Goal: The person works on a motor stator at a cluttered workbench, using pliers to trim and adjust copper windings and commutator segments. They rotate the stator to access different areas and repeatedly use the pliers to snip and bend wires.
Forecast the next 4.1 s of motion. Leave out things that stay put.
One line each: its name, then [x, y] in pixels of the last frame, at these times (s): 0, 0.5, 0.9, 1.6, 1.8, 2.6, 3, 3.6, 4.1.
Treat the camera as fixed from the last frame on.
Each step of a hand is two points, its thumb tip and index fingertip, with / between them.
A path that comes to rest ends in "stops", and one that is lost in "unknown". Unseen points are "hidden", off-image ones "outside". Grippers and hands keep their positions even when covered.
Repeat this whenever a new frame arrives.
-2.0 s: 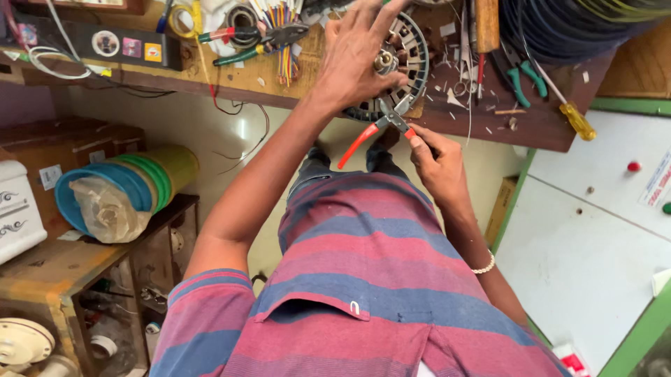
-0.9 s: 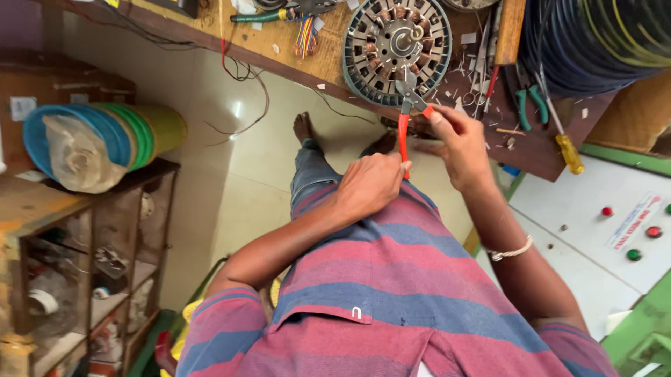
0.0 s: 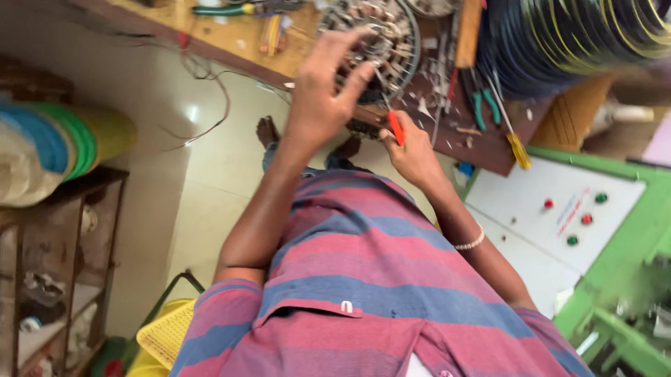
red-handled cutting pliers: [393, 120] [476, 116] [481, 92] [481, 92] [481, 92] [481, 92] [481, 92] [481, 92] [500, 99]
round slotted motor stator with shaft: [371, 44] [375, 48] [381, 45] [442, 60] [397, 56] [407, 53] stops
left hand: [369, 64]/[365, 29] [389, 55]/[387, 19] [385, 28]/[373, 22] [230, 63]/[278, 46] [157, 98]/[222, 84] [358, 73]/[360, 67] [368, 67]/[369, 62] [382, 76]/[378, 76] [376, 71]/[374, 75]
right hand: [384, 131]/[387, 115] [468, 123]/[493, 107] [472, 114]/[463, 109] [459, 71]/outside [373, 101]/[399, 4] [472, 123]/[470, 117] [518, 119]/[519, 117] [484, 121]/[508, 95] [503, 104]/[521, 103]

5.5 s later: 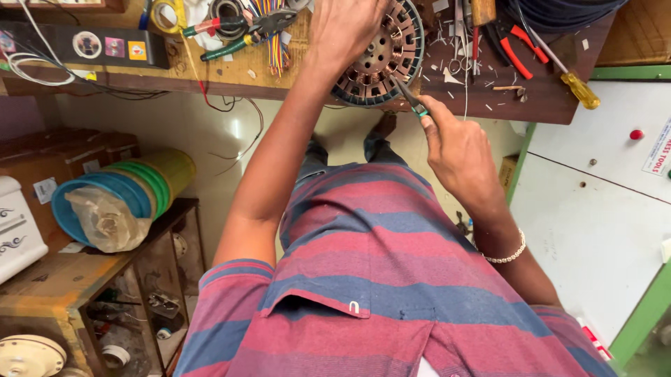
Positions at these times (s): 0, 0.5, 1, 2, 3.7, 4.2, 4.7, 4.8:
teal-handled needle-nose pliers: [416, 106] [405, 109] [409, 108] [414, 120] [426, 87] [453, 102] [414, 99] [413, 98]
round slotted motor stator with shaft: hidden [376, 49] [373, 52] [366, 56] [364, 42] stops
right hand: [426, 120]/[423, 98] [398, 127]/[404, 94] [402, 105]/[409, 89] [417, 130]/[420, 105] [421, 86]/[435, 71] [453, 112]/[449, 83] [428, 102]/[426, 82] [421, 103]/[421, 83]

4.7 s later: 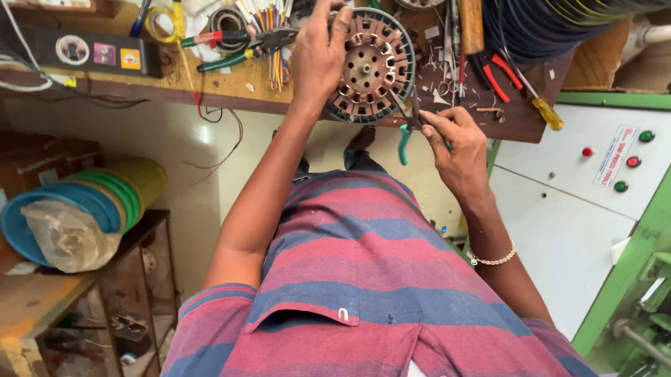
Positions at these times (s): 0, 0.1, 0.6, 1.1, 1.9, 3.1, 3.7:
teal-handled needle-nose pliers: [413, 125] [414, 124] [411, 121] [402, 122] [433, 113] [401, 122] [412, 106]
left hand: [346, 12]/[340, 6] [345, 12]/[342, 9] [357, 27]/[359, 15] [351, 27]/[353, 17] [333, 35]/[329, 23] [348, 25]/[354, 20] [309, 34]/[314, 37]
right hand: [425, 128]/[423, 110] [419, 129]/[420, 110] [397, 140]/[406, 97] [395, 122]/[397, 115] [442, 126]/[447, 101] [400, 118]/[402, 107] [416, 103]/[427, 86]

